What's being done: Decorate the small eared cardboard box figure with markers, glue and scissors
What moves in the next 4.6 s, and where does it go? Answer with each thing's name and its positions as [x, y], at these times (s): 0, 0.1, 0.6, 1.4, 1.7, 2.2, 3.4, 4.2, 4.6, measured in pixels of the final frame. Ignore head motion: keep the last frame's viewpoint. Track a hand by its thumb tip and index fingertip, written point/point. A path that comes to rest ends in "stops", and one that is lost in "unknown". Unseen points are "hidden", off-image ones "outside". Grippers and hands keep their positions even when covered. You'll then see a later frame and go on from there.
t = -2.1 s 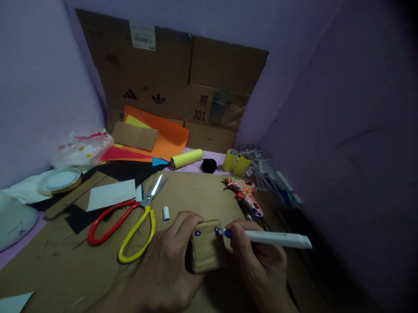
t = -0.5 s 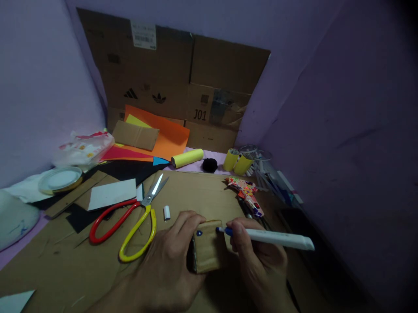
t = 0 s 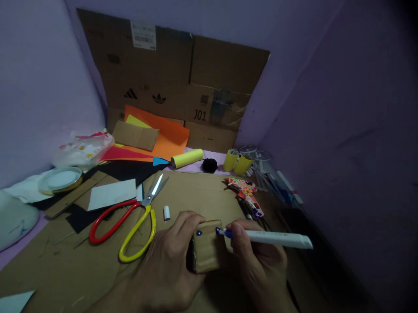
small eared cardboard box figure: [210, 247] [211, 247] [210, 248] [210, 247] [207, 242] [204, 237] [206, 242] stops
white marker with blue band: [268, 237] [274, 239] [271, 237] [275, 238] [283, 241] [246, 230] [246, 245] stops
left hand: [199, 259]/[209, 228] [199, 258]/[210, 228] [197, 258]/[211, 227] [198, 258]/[210, 226] [197, 253]/[207, 219] [194, 250]/[205, 216] [204, 240]/[204, 213] [204, 241]/[210, 217] [200, 241]/[209, 219]
right hand: [234, 227]/[226, 234] [238, 226]/[230, 232] [236, 222]/[228, 230] [240, 223]/[231, 231] [247, 218]/[240, 212] [220, 227]/[224, 208] [221, 241]/[227, 220] stops

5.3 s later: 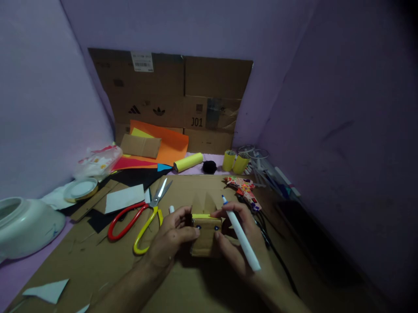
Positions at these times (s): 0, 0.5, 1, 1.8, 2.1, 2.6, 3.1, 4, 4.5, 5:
small eared cardboard box figure: [206, 233] [208, 233] [209, 234] [208, 230] [204, 222] [198, 206] [198, 209] [206, 207] stops
white marker with blue band: [241, 234] [242, 231] [246, 230] [245, 228] [260, 218] [235, 220] [261, 209] [324, 212] [253, 218] [247, 231]
small white marker cap: [172, 209] [172, 209] [172, 209] [172, 209] [172, 209] [172, 209] [172, 209] [172, 209] [176, 209] [205, 241]
left hand: [201, 232]/[203, 210] [200, 233]/[205, 211] [202, 229]/[206, 211] [206, 231]/[203, 204] [207, 230]/[197, 196] [200, 217]/[190, 183] [199, 221]/[187, 186] [198, 226]/[186, 193] [172, 212]/[173, 218] [200, 240]/[202, 251]
right hand: [219, 232]/[222, 212] [218, 231]/[223, 211] [219, 228]/[226, 211] [219, 225]/[227, 209] [234, 209]/[242, 197] [217, 223]/[222, 202] [241, 200]/[234, 199] [289, 194]/[290, 190] [248, 210]/[231, 216] [238, 223]/[234, 235]

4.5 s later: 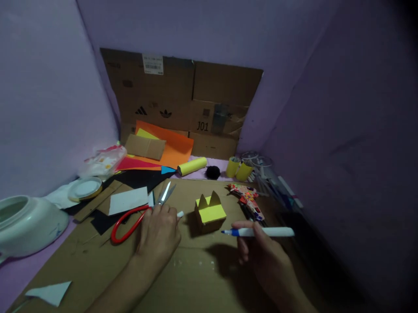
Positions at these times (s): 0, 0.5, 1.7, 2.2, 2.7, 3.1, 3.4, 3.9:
white marker with blue band: [260, 232] [253, 245] [255, 248] [261, 246] [265, 244] [257, 248] [243, 248] [236, 250]
small white marker cap: [180, 215] [210, 251] [212, 254] [204, 245] [201, 245] [208, 250] [209, 252] [207, 259]
left hand: [176, 218]/[177, 223] [205, 250]/[206, 261] [208, 253]/[208, 257] [218, 247]/[208, 244] [208, 252]/[209, 251] [209, 253]/[217, 253] [212, 255]/[221, 259] [210, 257]/[219, 268]
right hand: [255, 224]/[237, 227] [245, 237]/[239, 247] [238, 241]/[231, 241] unknown

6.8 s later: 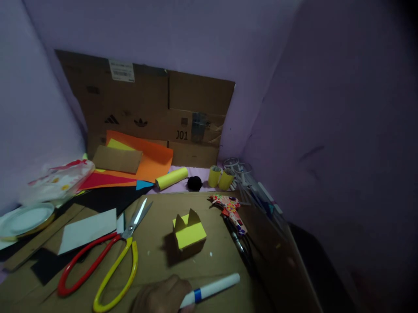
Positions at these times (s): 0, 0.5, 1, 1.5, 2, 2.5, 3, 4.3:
black smartphone: hidden hidden [283, 278] [291, 269] [282, 263] [279, 281] [268, 264] [263, 254]

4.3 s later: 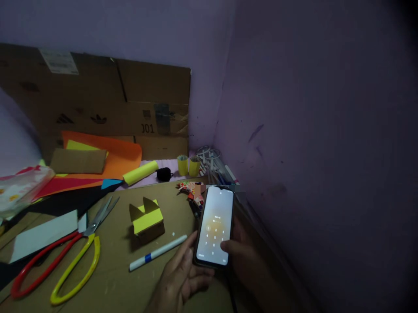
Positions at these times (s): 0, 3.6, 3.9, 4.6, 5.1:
small eared cardboard box figure: [148, 223] [148, 223] [148, 223] [119, 220] [129, 228]
white marker with blue band: [159, 252] [159, 252] [159, 252] [159, 252] [196, 231]
small white marker cap: [137, 264] [137, 264] [137, 264] [137, 264] [180, 222]
black smartphone: [215, 226] outside stops

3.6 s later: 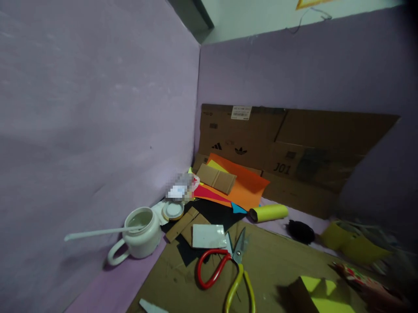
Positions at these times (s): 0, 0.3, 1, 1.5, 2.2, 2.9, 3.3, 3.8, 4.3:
small eared cardboard box figure: [323, 295] [323, 295] [298, 278] [304, 296] [300, 306] [280, 304] outside outside outside

